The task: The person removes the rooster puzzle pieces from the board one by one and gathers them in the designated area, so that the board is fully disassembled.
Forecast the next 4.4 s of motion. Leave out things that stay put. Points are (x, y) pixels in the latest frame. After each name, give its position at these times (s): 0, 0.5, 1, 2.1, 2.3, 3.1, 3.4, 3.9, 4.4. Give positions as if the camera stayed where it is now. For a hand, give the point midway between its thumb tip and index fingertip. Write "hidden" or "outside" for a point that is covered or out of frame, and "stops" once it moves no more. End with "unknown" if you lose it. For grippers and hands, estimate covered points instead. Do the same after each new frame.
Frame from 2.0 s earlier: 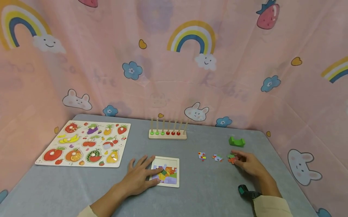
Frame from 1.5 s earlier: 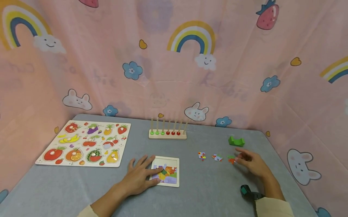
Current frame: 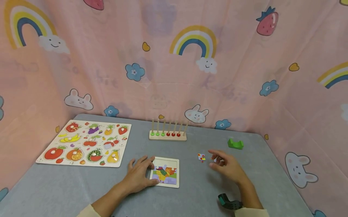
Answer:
right hand: (213, 157) (203, 154) (187, 152) (166, 160) (165, 163) (165, 169) stops

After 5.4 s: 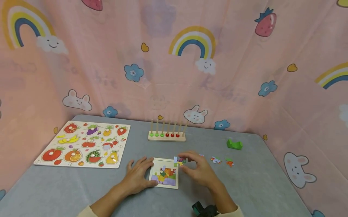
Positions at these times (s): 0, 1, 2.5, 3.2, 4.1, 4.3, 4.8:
purple and green jigsaw edge piece: (178, 162) (202, 166) (202, 174) hidden (203, 174) stops
right hand: (183, 160) (207, 164) (207, 164) (191, 156) (169, 161) (169, 163) (168, 169)

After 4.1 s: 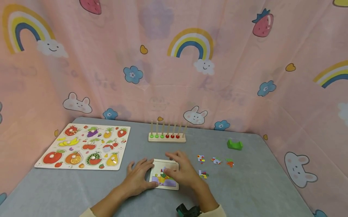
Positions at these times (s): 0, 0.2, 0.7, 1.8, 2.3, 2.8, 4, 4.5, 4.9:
multicolored jigsaw center piece: (163, 174) (163, 174) (163, 174) (164, 172) (165, 171) (172, 167) (201, 165) (211, 166) (216, 168)
right hand: (169, 162) (169, 164) (168, 170) (170, 170) (171, 167) (177, 165) (207, 164) (216, 164) (221, 165)

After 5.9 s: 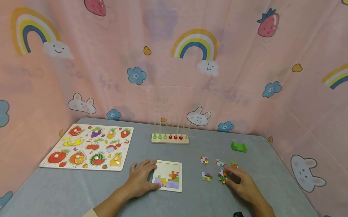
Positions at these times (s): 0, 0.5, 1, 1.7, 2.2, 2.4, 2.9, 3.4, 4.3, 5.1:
right hand: (228, 173) (228, 173) (229, 165) (212, 157) (194, 155) (189, 155) (181, 159) (178, 168) (176, 175) (178, 171)

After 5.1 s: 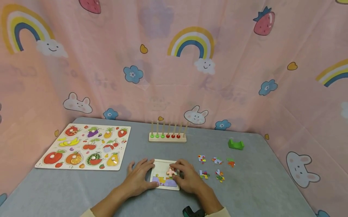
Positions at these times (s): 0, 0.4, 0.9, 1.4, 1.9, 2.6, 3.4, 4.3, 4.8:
orange jigsaw edge piece: (171, 172) (174, 169) (180, 166) (191, 165) (203, 164) (218, 164) (232, 169) (234, 176) (235, 177)
right hand: (176, 170) (178, 166) (185, 165) (196, 163) (209, 164) (224, 163) (237, 167) (239, 173) (240, 173)

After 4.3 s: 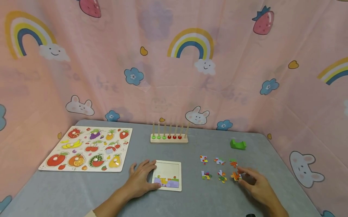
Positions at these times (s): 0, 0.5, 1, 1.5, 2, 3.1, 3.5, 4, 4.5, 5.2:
right hand: (241, 173) (242, 173) (243, 165) (239, 159) (226, 158) (182, 160) (172, 163) (166, 170) (166, 175) (168, 177)

